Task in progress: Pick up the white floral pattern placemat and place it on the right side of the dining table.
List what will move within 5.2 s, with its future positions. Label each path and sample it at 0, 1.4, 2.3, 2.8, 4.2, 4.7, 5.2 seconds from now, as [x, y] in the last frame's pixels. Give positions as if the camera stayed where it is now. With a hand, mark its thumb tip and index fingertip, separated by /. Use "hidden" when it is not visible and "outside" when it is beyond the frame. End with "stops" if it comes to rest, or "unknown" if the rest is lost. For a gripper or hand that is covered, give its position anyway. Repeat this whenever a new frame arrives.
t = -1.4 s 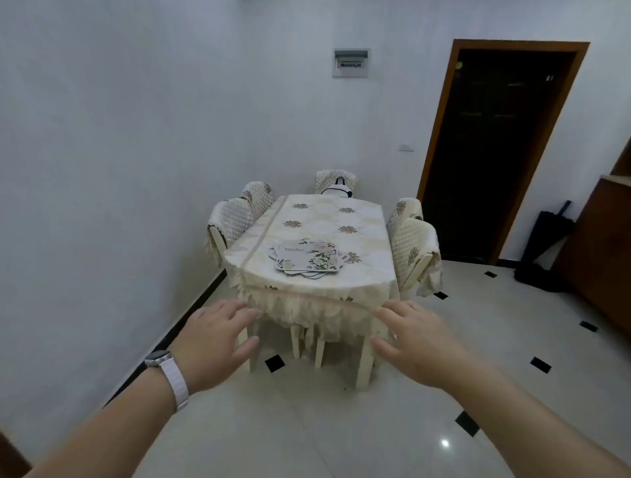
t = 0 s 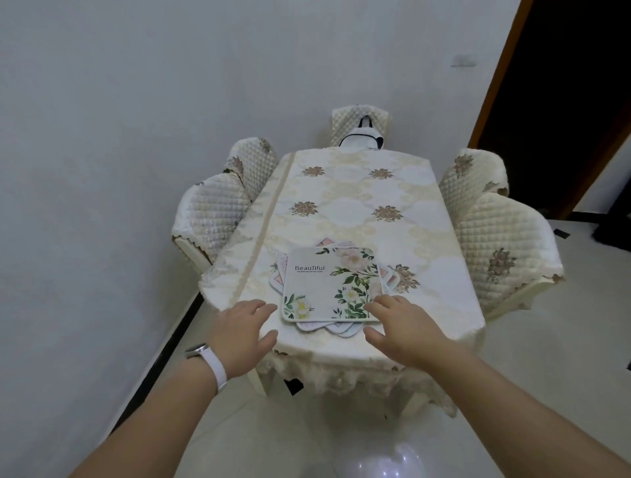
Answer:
white floral placemat with 'Beautiful' text: [331, 283] [329, 283] [331, 273] [349, 253] outside outside outside
left hand: [274, 332]/[272, 311] [290, 292]/[285, 285] [291, 272]/[287, 262] [309, 248]/[305, 235] [597, 309]/[592, 290] outside outside
right hand: [367, 325]/[364, 304] [360, 292]/[377, 287] [368, 274]/[369, 269] [390, 263]/[394, 257] outside outside outside

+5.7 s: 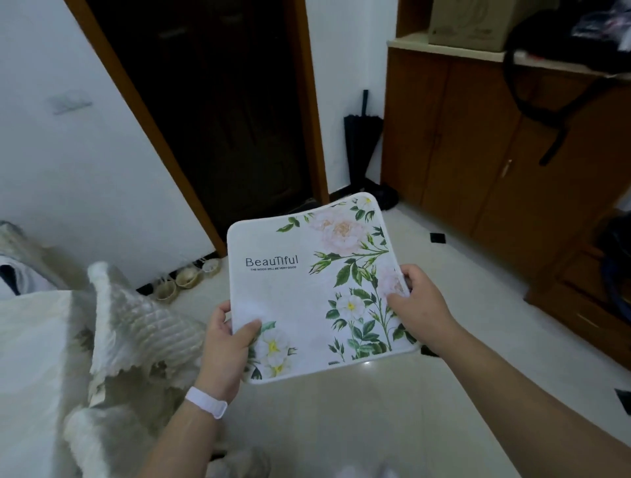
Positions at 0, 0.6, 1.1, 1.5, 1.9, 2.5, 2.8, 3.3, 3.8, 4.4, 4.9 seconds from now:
white floral placemat with 'Beautiful' text: [315, 288] [220, 228] [163, 192] [141, 188] [125, 170] [61, 209] [4, 233] outside outside outside outside
left hand: [258, 322]/[245, 306] [181, 262]/[169, 256] [129, 220]/[116, 216] [114, 208]/[101, 205] [107, 183]/[93, 179] [48, 217]/[31, 220] outside outside outside outside outside
right hand: [391, 291]/[390, 276] [269, 210]/[265, 200] [199, 171]/[197, 165] [173, 166]/[169, 161] [154, 147]/[148, 142] [85, 172]/[77, 168] [24, 193]/[15, 191] outside outside outside outside

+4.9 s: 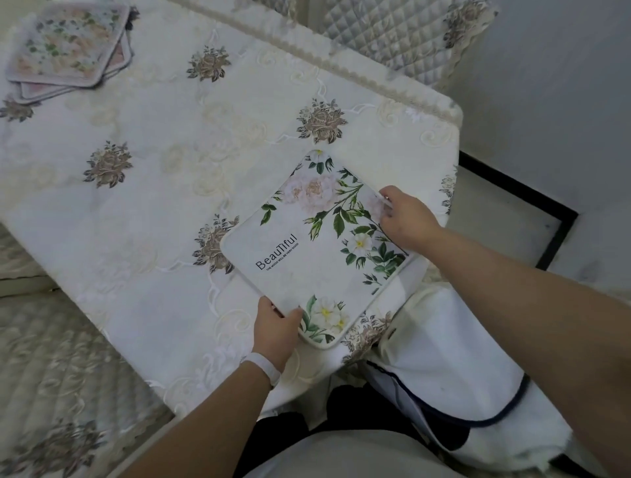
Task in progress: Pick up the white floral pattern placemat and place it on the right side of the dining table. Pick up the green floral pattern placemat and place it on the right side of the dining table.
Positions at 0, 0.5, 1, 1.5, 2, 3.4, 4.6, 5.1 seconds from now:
white floral placemat with 'Beautiful' text: [317, 246] [318, 251] [321, 250] [322, 249] [303, 237] stops
left hand: [299, 310]/[286, 302] [314, 345]/[272, 310] [337, 346]/[288, 307] [338, 346]/[292, 309] [334, 340]/[292, 303] outside outside outside
right hand: [386, 210]/[383, 196] [396, 243]/[395, 215] [411, 265]/[408, 227] [409, 259]/[405, 227] [409, 256]/[405, 225] outside outside outside

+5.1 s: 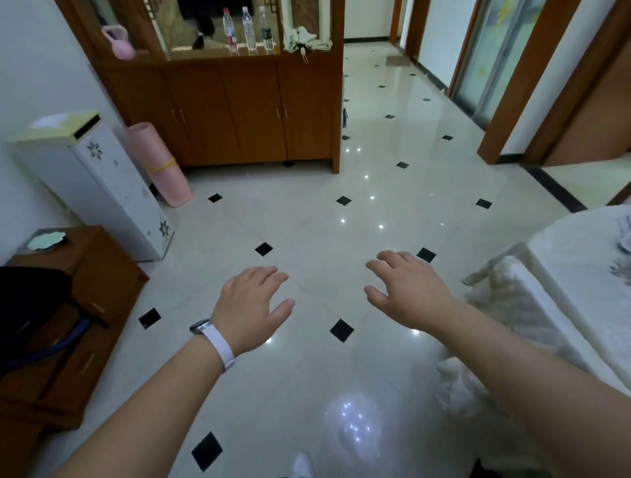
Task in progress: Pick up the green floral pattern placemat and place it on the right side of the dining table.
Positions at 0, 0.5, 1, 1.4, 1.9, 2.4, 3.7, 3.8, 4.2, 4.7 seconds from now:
left hand: [289, 300]/[283, 280] [294, 216]/[294, 206] [359, 159]/[359, 156] [402, 129]/[404, 127] [425, 105]/[428, 108] [492, 100]/[499, 105] outside outside outside outside
right hand: [368, 286]/[369, 263] [362, 223]/[370, 209] [405, 161]/[410, 161] [441, 136]/[448, 137] [455, 106]/[465, 112] [522, 117]/[537, 116] outside outside outside outside

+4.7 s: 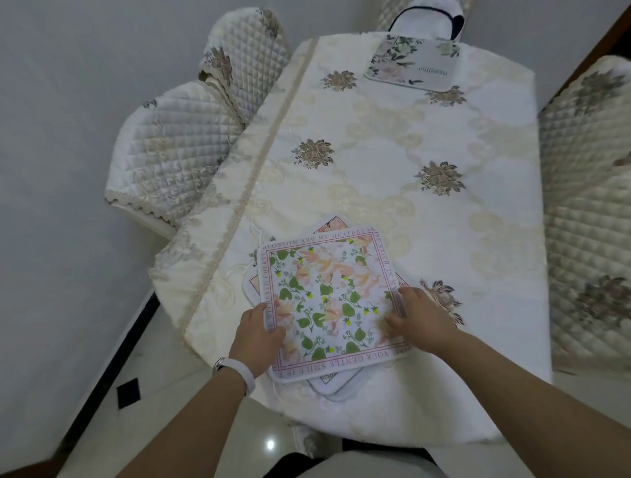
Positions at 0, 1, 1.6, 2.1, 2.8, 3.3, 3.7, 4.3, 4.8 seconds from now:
green-leaf floral placemat with pink border: [331, 301] [333, 299] [318, 295] [389, 320] outside outside outside outside outside
left hand: [282, 325]/[268, 304] [286, 320]/[272, 298] [254, 317]/[237, 288] [310, 337]/[299, 297] outside outside outside outside outside
right hand: [389, 316]/[399, 293] [392, 314]/[387, 291] [384, 334]/[389, 307] [470, 411]/[492, 376] outside outside outside outside outside

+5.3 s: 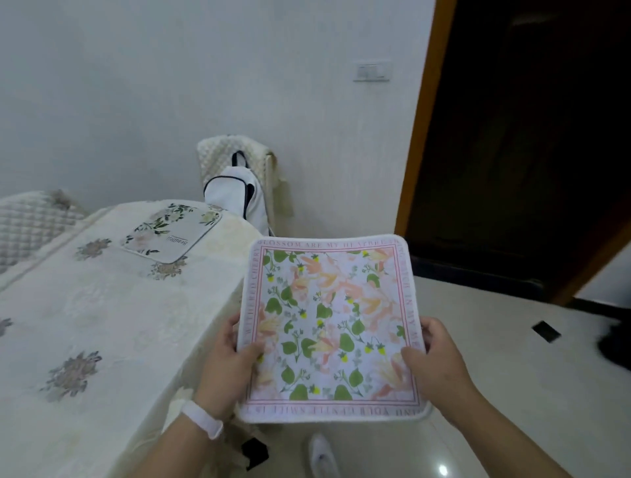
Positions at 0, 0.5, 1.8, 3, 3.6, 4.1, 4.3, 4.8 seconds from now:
green-leaf floral placemat with pink border: [330, 324] [247, 242] [201, 262] [196, 279] [192, 295] [197, 287] stops
left hand: [265, 343]/[257, 317] [200, 272]/[191, 253] [186, 297]/[172, 299] [219, 307]/[181, 311] [202, 332]/[169, 327] [190, 325]/[161, 327] [188, 325]/[162, 327] [221, 332]/[186, 334]
right hand: [407, 352]/[404, 329] [300, 239]/[294, 224] [235, 242]/[227, 238] [230, 279]/[224, 273] [225, 262]/[221, 262] [240, 263]/[241, 261] [241, 263]/[242, 262] [252, 277]/[235, 264]

